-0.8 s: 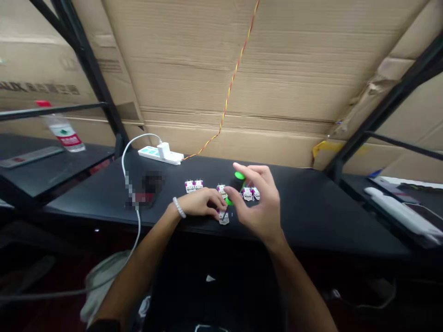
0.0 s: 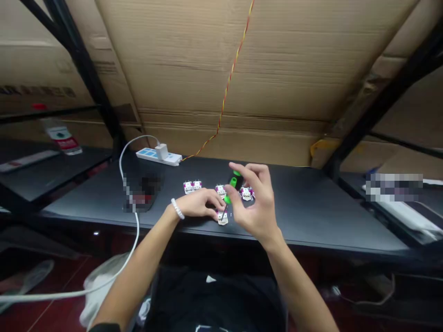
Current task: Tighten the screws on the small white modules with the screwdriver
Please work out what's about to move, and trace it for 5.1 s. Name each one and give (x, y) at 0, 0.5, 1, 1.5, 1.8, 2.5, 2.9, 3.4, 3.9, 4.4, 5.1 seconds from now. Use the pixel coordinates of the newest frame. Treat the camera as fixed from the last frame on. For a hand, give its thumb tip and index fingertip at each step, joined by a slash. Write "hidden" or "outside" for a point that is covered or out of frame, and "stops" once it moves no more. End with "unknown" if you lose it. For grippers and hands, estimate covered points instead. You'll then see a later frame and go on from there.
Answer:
green and black screwdriver: (233, 186) (230, 186) (239, 190) (234, 188) (231, 188) (241, 182) (258, 183) (269, 180) (284, 178) stops
left hand: (220, 221)/(222, 217) (221, 221)/(223, 217) (221, 221)/(225, 216) (220, 221)/(224, 217) (220, 221)/(223, 217) (220, 221)/(225, 215) (221, 220)/(228, 213) (226, 221)/(234, 216) (230, 218)/(240, 220) (234, 224)/(246, 228) (229, 221)/(237, 224)
right hand: (232, 186)/(229, 163) (235, 188)/(229, 159) (238, 186)/(233, 159) (237, 187)/(235, 170) (228, 187)/(229, 166) (238, 185)/(246, 156) (248, 179)/(263, 162) (257, 178)/(277, 162) (273, 176)/(296, 161) stops

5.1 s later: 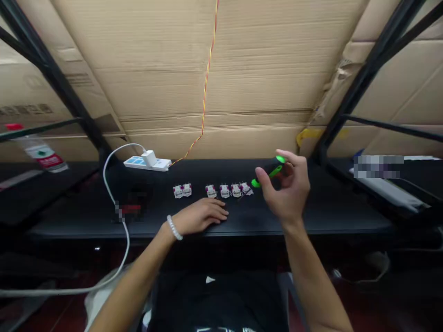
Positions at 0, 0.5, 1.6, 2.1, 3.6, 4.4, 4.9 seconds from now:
green and black screwdriver: (266, 173) (265, 173) (267, 172) (268, 172) (242, 186) (243, 188) (240, 190)
small white and purple module: (187, 190) (187, 190) (187, 190) (185, 192) (219, 217) stops
left hand: (220, 220)/(229, 222) (200, 208)/(208, 208) (206, 201)/(212, 192) (186, 198)/(189, 192) (223, 226)/(225, 209) stops
right hand: (256, 171)/(273, 154) (256, 171)/(272, 153) (258, 170)/(274, 153) (259, 170)/(276, 153) (237, 189)/(243, 167) (237, 191)/(244, 168) (235, 194)/(239, 170)

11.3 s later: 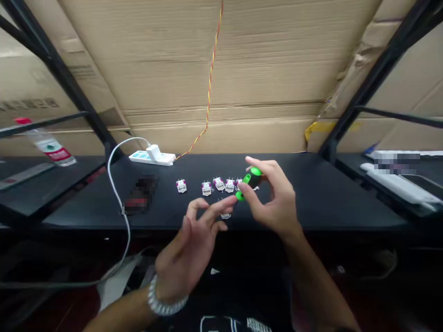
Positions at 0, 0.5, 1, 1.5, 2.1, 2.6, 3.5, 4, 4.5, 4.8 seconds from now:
green and black screwdriver: (248, 184) (244, 180) (242, 182) (246, 183) (247, 179) (256, 175) (269, 172) (242, 181) (238, 183) (237, 184)
left hand: (191, 209)/(211, 207) (230, 222)/(229, 197) (228, 219)/(229, 202) (228, 219)/(229, 204) (229, 219)/(230, 208) (222, 213)/(226, 215) (232, 203)/(233, 205) (221, 215)/(230, 208) stops
right hand: (241, 184)/(242, 159) (242, 184)/(249, 158) (243, 183)/(244, 160) (242, 183)/(247, 159) (247, 180)/(253, 149) (254, 177)/(263, 146) (267, 172)/(279, 142) (239, 182)/(246, 155) (235, 186)/(239, 159) (235, 187)/(238, 159)

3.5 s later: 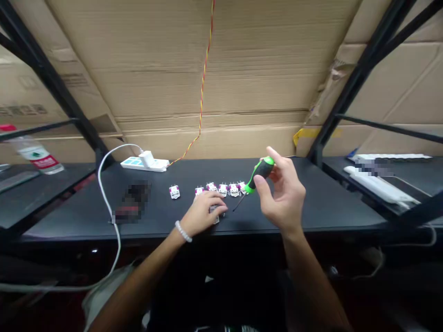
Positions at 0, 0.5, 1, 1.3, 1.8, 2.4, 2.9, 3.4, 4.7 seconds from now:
green and black screwdriver: (258, 177) (233, 186) (229, 188) (228, 190) (221, 192) (224, 190) stops
left hand: (225, 208)/(226, 210) (215, 220)/(223, 213) (215, 220)/(224, 215) stops
right hand: (255, 178)/(265, 149) (230, 187)/(236, 162) (227, 191)/(229, 165) (226, 192)/(228, 165) (225, 196)/(221, 170) (225, 192)/(225, 168) (227, 192)/(225, 168) (227, 192)/(222, 167) (231, 191)/(226, 163)

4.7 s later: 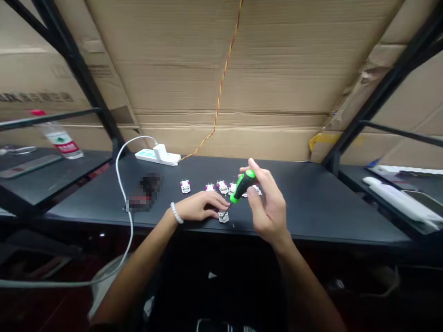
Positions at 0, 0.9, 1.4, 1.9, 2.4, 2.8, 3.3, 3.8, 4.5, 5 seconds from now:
green and black screwdriver: (241, 188) (240, 187) (242, 189) (239, 192) (240, 193) (239, 192) (244, 189) (254, 186) (273, 181) (284, 178)
left hand: (223, 219)/(230, 215) (222, 219)/(230, 214) (222, 218)/(229, 215) (222, 219)/(229, 215) (222, 218)/(229, 215) (222, 219)/(228, 216) (222, 219)/(230, 214) (223, 220)/(229, 215) (224, 217)/(222, 221) (234, 213)/(232, 218)
right hand: (248, 190)/(245, 161) (246, 189)/(246, 160) (239, 193)/(246, 163) (236, 193)/(244, 164) (237, 195)/(243, 170) (237, 194)/(244, 165) (239, 193)/(249, 164) (247, 190)/(261, 161) (264, 182)/(284, 155) (274, 179)/(298, 152)

